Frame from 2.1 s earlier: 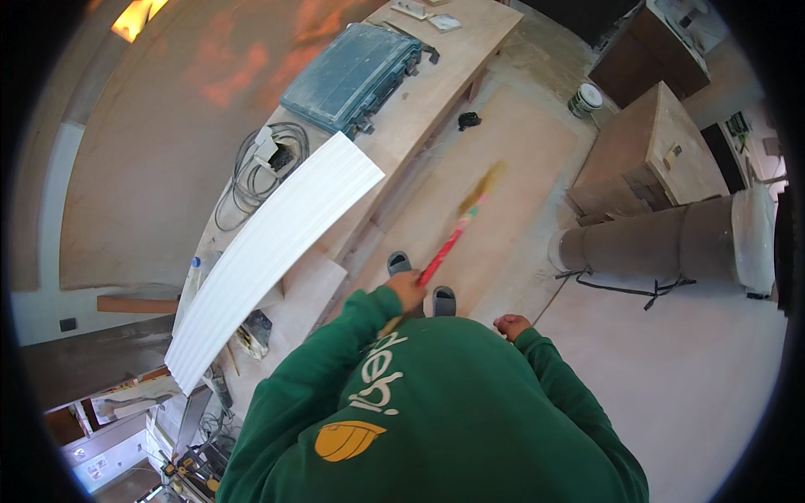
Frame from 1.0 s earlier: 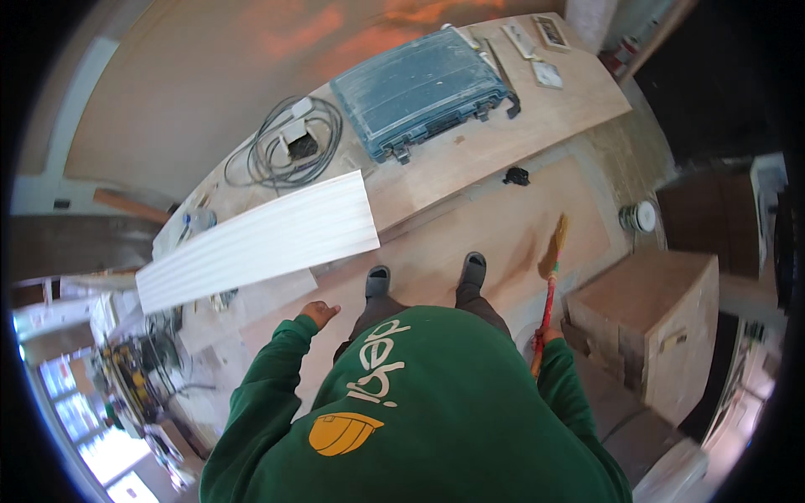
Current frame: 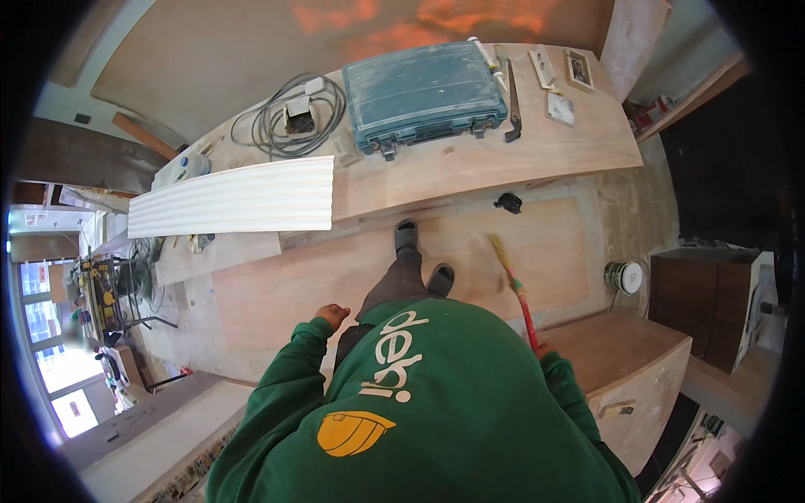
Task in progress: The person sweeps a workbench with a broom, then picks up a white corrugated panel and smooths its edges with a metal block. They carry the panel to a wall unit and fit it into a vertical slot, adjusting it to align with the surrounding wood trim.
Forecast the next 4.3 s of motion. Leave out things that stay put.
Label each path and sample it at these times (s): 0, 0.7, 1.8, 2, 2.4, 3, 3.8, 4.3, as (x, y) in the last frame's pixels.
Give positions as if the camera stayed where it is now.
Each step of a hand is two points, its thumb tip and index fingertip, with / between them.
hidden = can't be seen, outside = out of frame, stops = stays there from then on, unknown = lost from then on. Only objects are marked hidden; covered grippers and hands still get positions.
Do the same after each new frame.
red-handled straw broom: (521, 297) (514, 305) (500, 272) (456, 267) (415, 228) (498, 237) (526, 240) (543, 255)
left hand: (349, 309)/(343, 314) (350, 309)/(343, 313) (294, 294)/(291, 296) (277, 291)/(268, 294) (246, 312)/(241, 314) (273, 314)/(270, 316) (296, 308)/(288, 311) (312, 298)/(304, 296)
right hand: (531, 351)/(535, 353) (520, 360)/(522, 364) (488, 330)/(493, 329) (456, 320)/(452, 312) (411, 261)/(409, 255) (481, 274)/(482, 265) (515, 287)/(513, 278) (534, 308)/(532, 299)

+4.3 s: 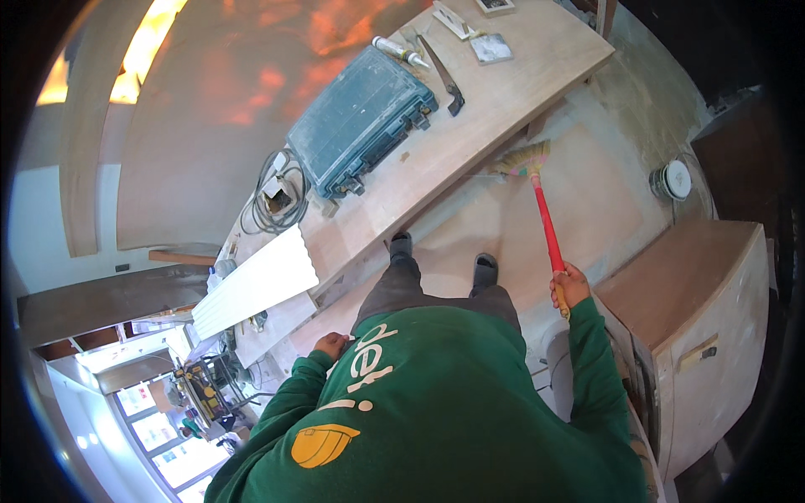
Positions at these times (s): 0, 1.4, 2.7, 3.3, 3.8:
red-handled straw broom: (543, 211) (574, 187) (590, 114) (475, 195) (578, 143)
left hand: (347, 339)/(344, 339) (381, 337)/(380, 338) (510, 346)/(512, 352) (520, 367)/(525, 370) (518, 362)/(524, 365)
right hand: (556, 274)/(553, 264) (588, 250)/(589, 249) (643, 138)/(644, 141) (542, 188)/(545, 188) (629, 164)/(634, 163)

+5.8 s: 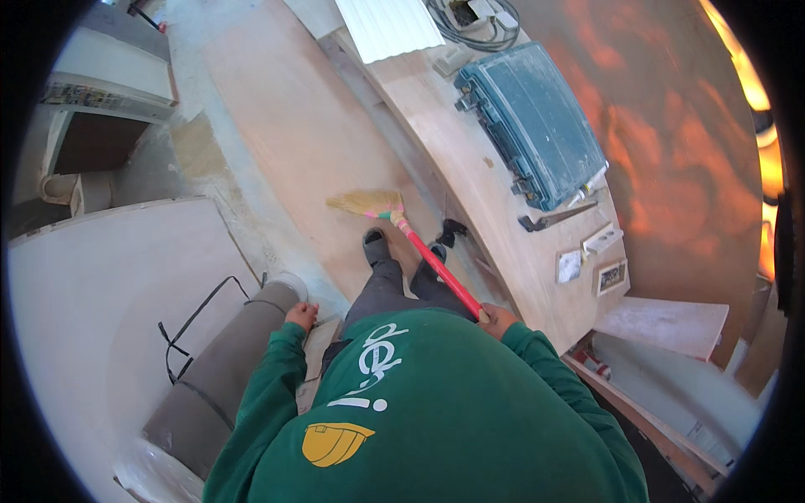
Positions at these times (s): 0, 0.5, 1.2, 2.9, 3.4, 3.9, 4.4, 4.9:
red-handled straw broom: (421, 249) (417, 233) (509, 340) (436, 188) (399, 200) (380, 162) (327, 158) (554, 96)
crumpled black rag: (452, 231) (452, 231) (452, 231) (452, 231) (404, 162) (372, 113) stops
left hand: (315, 306)/(312, 314) (292, 287)/(292, 296) (335, 330)/(333, 336) (323, 322)/(324, 329) (309, 334)/(310, 341) (313, 303)/(316, 311) (340, 304)/(369, 294) (333, 253)/(349, 241)
right hand: (476, 326)/(477, 311) (467, 320)/(470, 301) (513, 376)/(516, 377) (472, 281)/(472, 276) (404, 225)/(407, 227) (430, 231)/(431, 228) (456, 289)/(460, 264) (506, 226)/(514, 224)

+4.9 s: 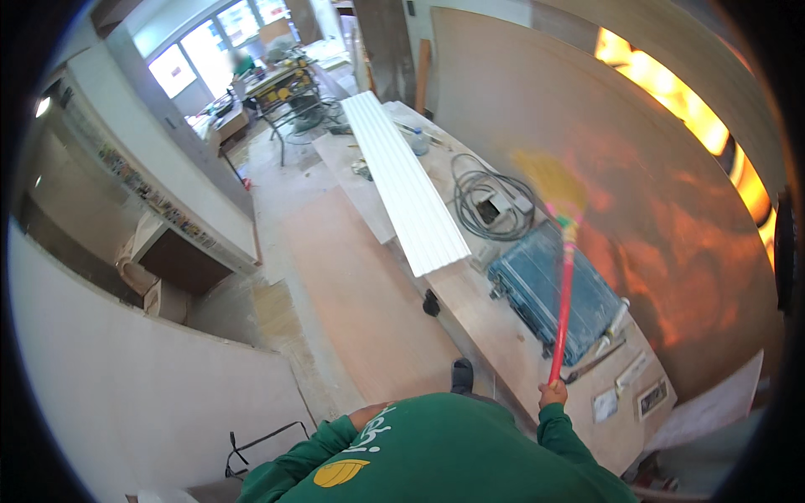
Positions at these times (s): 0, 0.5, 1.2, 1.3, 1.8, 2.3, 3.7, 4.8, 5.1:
red-handled straw broom: (567, 262) (575, 280) (583, 256) stops
white corrugated panel: (402, 180) (402, 180) (387, 165) (392, 163) (336, 140) (262, 89) (222, 70) (235, 48) (245, 43)
left hand: (393, 412)/(405, 405) (399, 365)/(413, 364) (311, 321)/(327, 326) (299, 318)/(315, 323) (286, 239)/(301, 243) (250, 128)/(257, 128) (222, 103)/(223, 106) (225, 75)/(209, 72) (232, 72)/(216, 65)
right hand: (539, 386)/(546, 382) (569, 360)/(578, 361) (468, 226)/(481, 237) (471, 223)/(485, 236) (418, 209)/(431, 227) (323, 135)/(330, 146) (236, 70)/(237, 74) (248, 70)/(248, 73) (254, 67)/(253, 71)

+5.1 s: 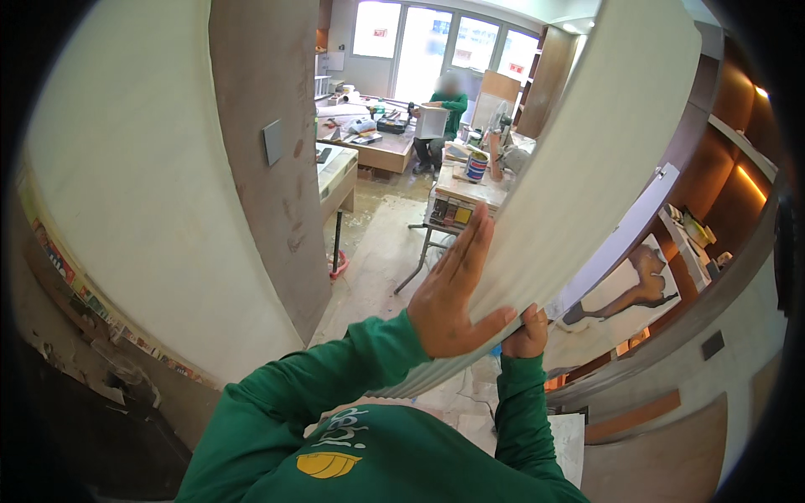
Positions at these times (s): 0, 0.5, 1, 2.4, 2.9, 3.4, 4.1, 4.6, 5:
white corrugated panel: (579, 195) (606, 270) (578, 303) (511, 210) (560, 310) outside outside hidden hidden
left hand: (503, 309)/(482, 215) (458, 381)/(451, 316) (433, 352)/(414, 297) (502, 174)/(487, 155) (474, 323)/(475, 306) outside outside outside unknown
right hand: (539, 305)/(520, 281) (605, 300)/(596, 272) (658, 313)/(653, 285) (456, 372)/(465, 369) outside outside outside unknown

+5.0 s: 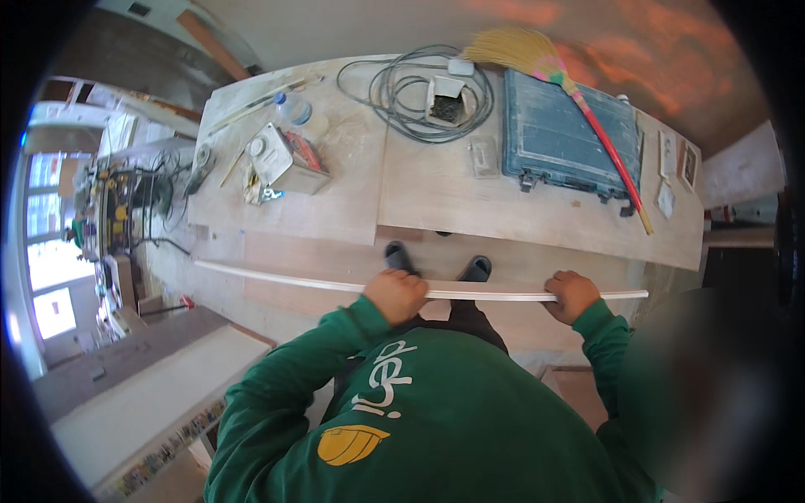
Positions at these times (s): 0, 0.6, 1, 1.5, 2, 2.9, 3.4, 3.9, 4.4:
white corrugated panel: (434, 293) (529, 279) (594, 261) (590, 242) (585, 243) (567, 254) (567, 251) (550, 254) (536, 238)
square grey sanding block: (665, 200) (665, 200) (665, 200) (665, 200) (665, 200) (659, 192) (695, 203) (681, 194) (652, 196)
left hand: (422, 301)/(416, 293) (534, 290)/(532, 284) (582, 274)/(584, 265) (594, 255)/(594, 245) (597, 250)/(590, 221) (510, 231)/(485, 233) (503, 230)/(481, 235) (492, 239)/(479, 233) (546, 228)/(509, 234)
right hand: (545, 305)/(548, 293) (607, 302)/(601, 287) (641, 281)/(636, 267) (647, 265)/(643, 253) (641, 262)/(636, 251) (646, 192)/(667, 191) (712, 204)/(689, 189) (696, 196)/(684, 185) (678, 182)/(636, 179)

